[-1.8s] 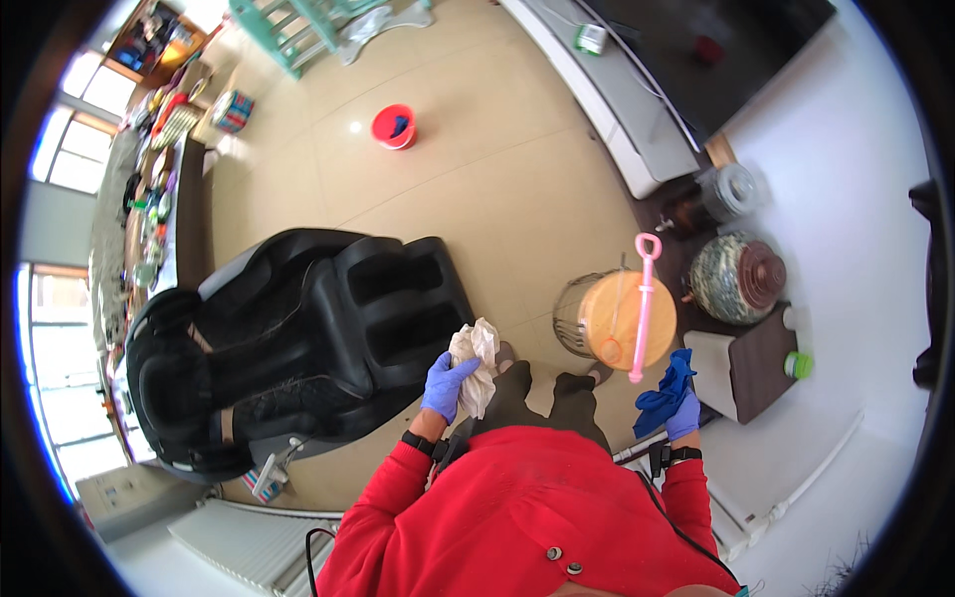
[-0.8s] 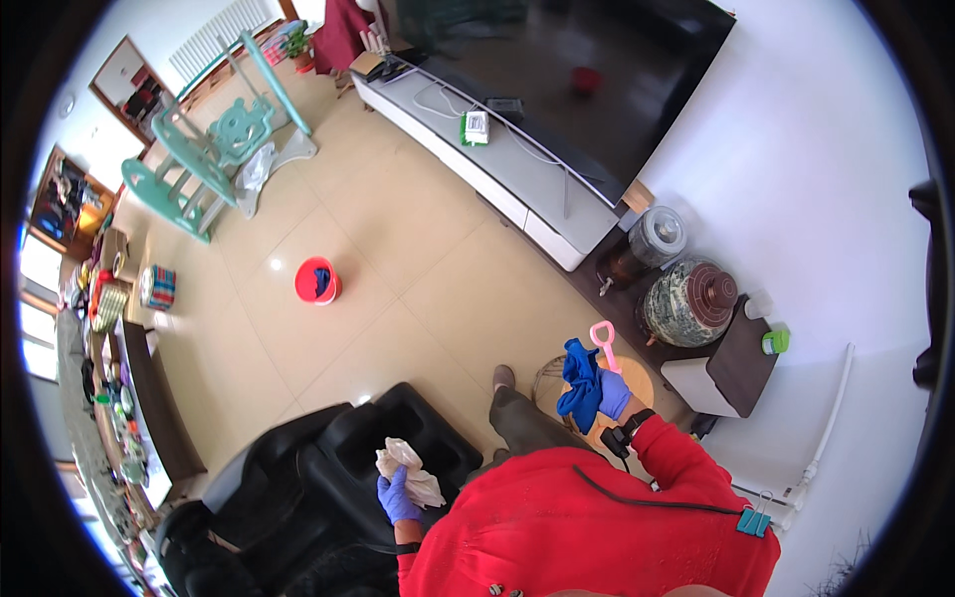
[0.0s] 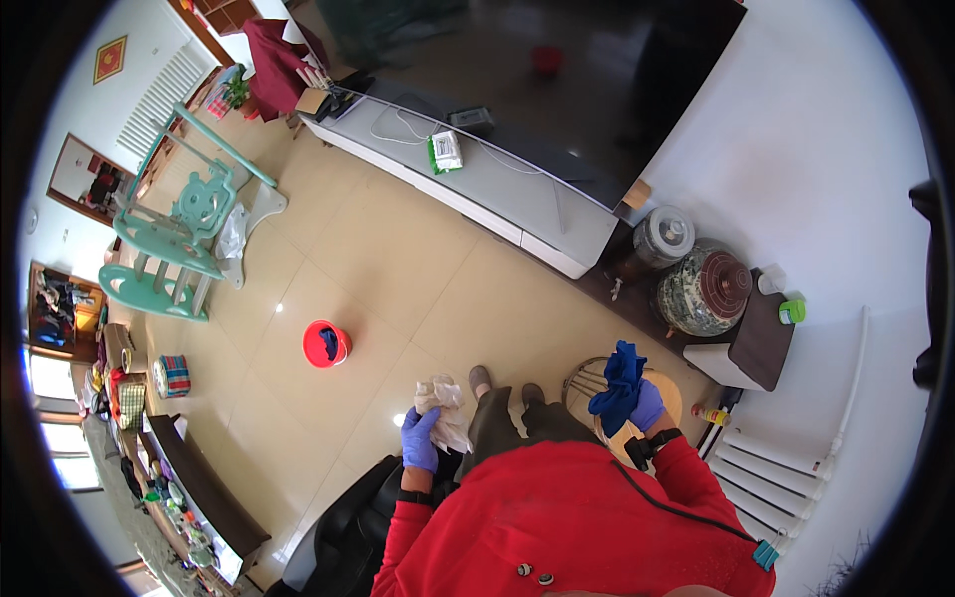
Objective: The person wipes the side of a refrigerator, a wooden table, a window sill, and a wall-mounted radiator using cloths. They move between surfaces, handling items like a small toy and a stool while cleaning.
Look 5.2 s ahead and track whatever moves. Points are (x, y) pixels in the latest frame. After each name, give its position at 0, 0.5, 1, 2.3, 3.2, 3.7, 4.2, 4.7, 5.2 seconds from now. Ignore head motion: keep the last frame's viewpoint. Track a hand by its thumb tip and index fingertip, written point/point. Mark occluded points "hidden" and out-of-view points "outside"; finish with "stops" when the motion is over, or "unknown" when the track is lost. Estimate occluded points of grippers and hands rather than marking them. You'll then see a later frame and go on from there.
crumpled white cloth: (445, 412) (432, 368) (511, 324) (525, 295) (572, 365) (591, 368) (594, 334) (571, 360) (582, 352)
blue cleaning cloth: (618, 387) (597, 396) (611, 425) (558, 457) (501, 518) (473, 495) (485, 481) (483, 484) (513, 482)
left hand: (435, 411)/(432, 400) (422, 354)/(424, 342) (496, 309)/(506, 294) (529, 281)/(540, 274) (581, 356)/(592, 355) (603, 360)/(612, 364) (615, 330)/(615, 337) (590, 354)/(590, 353) (597, 349)/(598, 355)
right hand: (618, 379)/(612, 371) (611, 394)/(604, 380) (612, 426)/(610, 413) (560, 454)/(568, 447) (502, 524)/(509, 519) (475, 497)/(479, 495) (490, 483)/(494, 483) (490, 498)/(495, 487) (520, 488)/(523, 482)

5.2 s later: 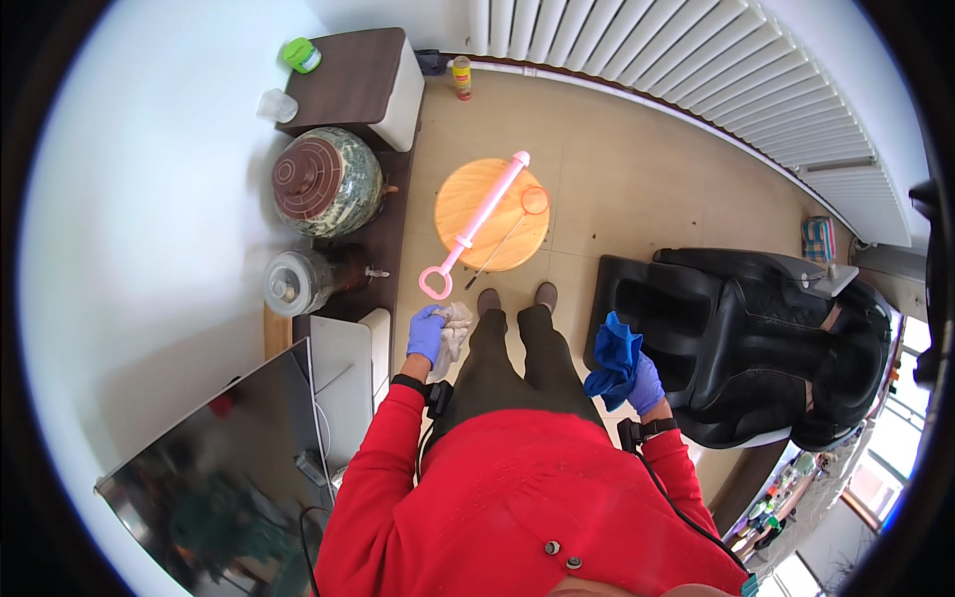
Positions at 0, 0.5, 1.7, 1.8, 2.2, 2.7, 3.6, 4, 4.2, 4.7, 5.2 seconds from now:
crumpled white cloth: (452, 333) hidden (431, 247) (433, 243) (433, 238) (475, 253) (683, 385) (689, 389) (677, 380) (604, 350) (519, 348)
blue cleaning cloth: (613, 361) (624, 387) (596, 432) (592, 435) (588, 435) (610, 432) (583, 478) (547, 472) (559, 472) (595, 466) (629, 437)
pink toy water squirter: (477, 222) (477, 222) (506, 212) (510, 218) (505, 218) (502, 215) (720, 384) (720, 394) (716, 384) (729, 347) (729, 347)
small orange net with wire handle: (507, 234) (507, 234) (515, 224) (519, 228) hidden hidden (723, 393) (719, 404) (717, 401) (720, 393) (720, 393)
left hand: (442, 317)/(447, 311) (486, 263)/(460, 251) (486, 239)/(474, 228) (487, 239)/(478, 230) (485, 231)/(479, 219) (501, 229)/(493, 221) (698, 389)/(698, 385) (704, 399)/(701, 389) (693, 390)/(694, 372) (627, 351)/(622, 331) (542, 327)/(532, 318)
right hand: (619, 354)/(611, 345) (636, 375)/(623, 369) (586, 435)/(594, 424) (585, 438)/(591, 429) (581, 442)/(588, 428) (618, 429)/(609, 423) (583, 477)/(583, 471) (544, 470)/(545, 466) (559, 469)/(559, 464) (594, 464)/(596, 457) (640, 435)/(631, 430)

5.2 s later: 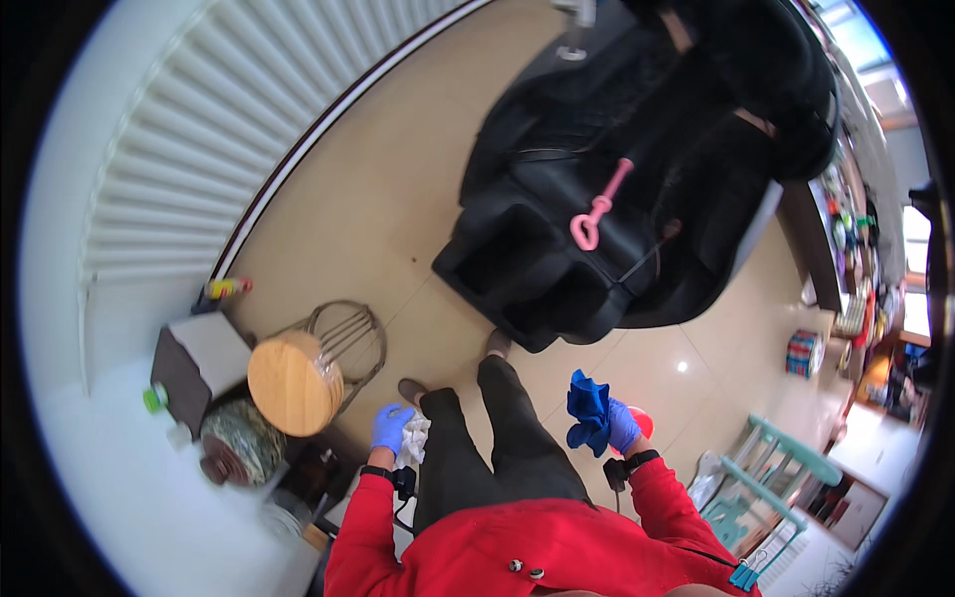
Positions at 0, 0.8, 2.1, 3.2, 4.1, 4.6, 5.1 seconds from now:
crumpled white cloth: (413, 440) (387, 496) (377, 464) (368, 429) (360, 432) (336, 374) (319, 311)
blue cleaning cloth: (588, 412) (376, 373) (327, 393) (323, 310) (329, 317) (350, 243) (416, 214)
round wooden-top stool stack: (294, 384) (294, 384) (294, 384) (310, 376) (309, 375) (311, 299) (341, 249)
left hand: (410, 410)/(403, 407) (366, 479)/(369, 476) (354, 454)/(360, 453) (339, 414)/(356, 406) (325, 429)/(341, 414) (306, 355)/(324, 353) (301, 276)/(307, 292)
right hand: (597, 400)/(586, 400) (369, 353)/(365, 358) (333, 390)/(324, 391) (312, 298)/(314, 304) (324, 311)/(327, 318) (352, 238)/(344, 249) (416, 222)/(402, 226)

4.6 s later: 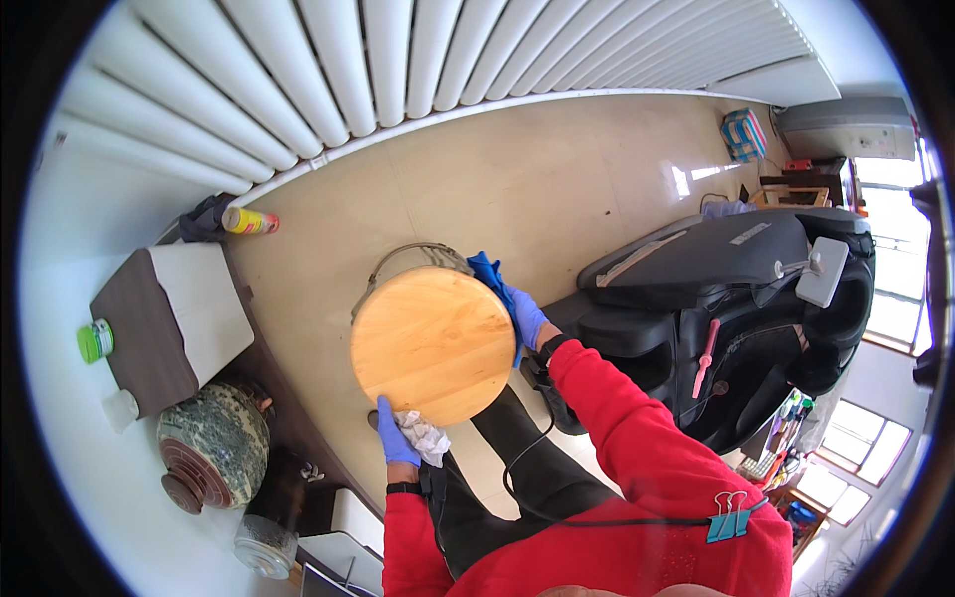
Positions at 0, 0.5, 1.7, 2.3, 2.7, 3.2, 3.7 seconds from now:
crumpled white cloth: (424, 437) (443, 369) (424, 390) (403, 423) (362, 494) (298, 517) (292, 510)
blue cleaning cloth: (494, 290) (570, 293) (541, 372) (587, 380) (497, 324) (541, 378) (496, 368)
round wooden-top stool stack: (433, 346) (501, 305) (495, 353) stops
left hand: (381, 400)/(403, 402) (428, 308)/(426, 332) (435, 321)/(417, 353) (386, 376)/(391, 385) (337, 453)/(345, 465) (260, 480)/(279, 488) (278, 504)/(299, 479)
right hand: (499, 285)/(480, 291) (566, 302)/(548, 295) (544, 372)/(529, 362) (596, 376)/(596, 368) (499, 346)/(503, 327) (542, 380)/(552, 366) (503, 382)/(511, 363)

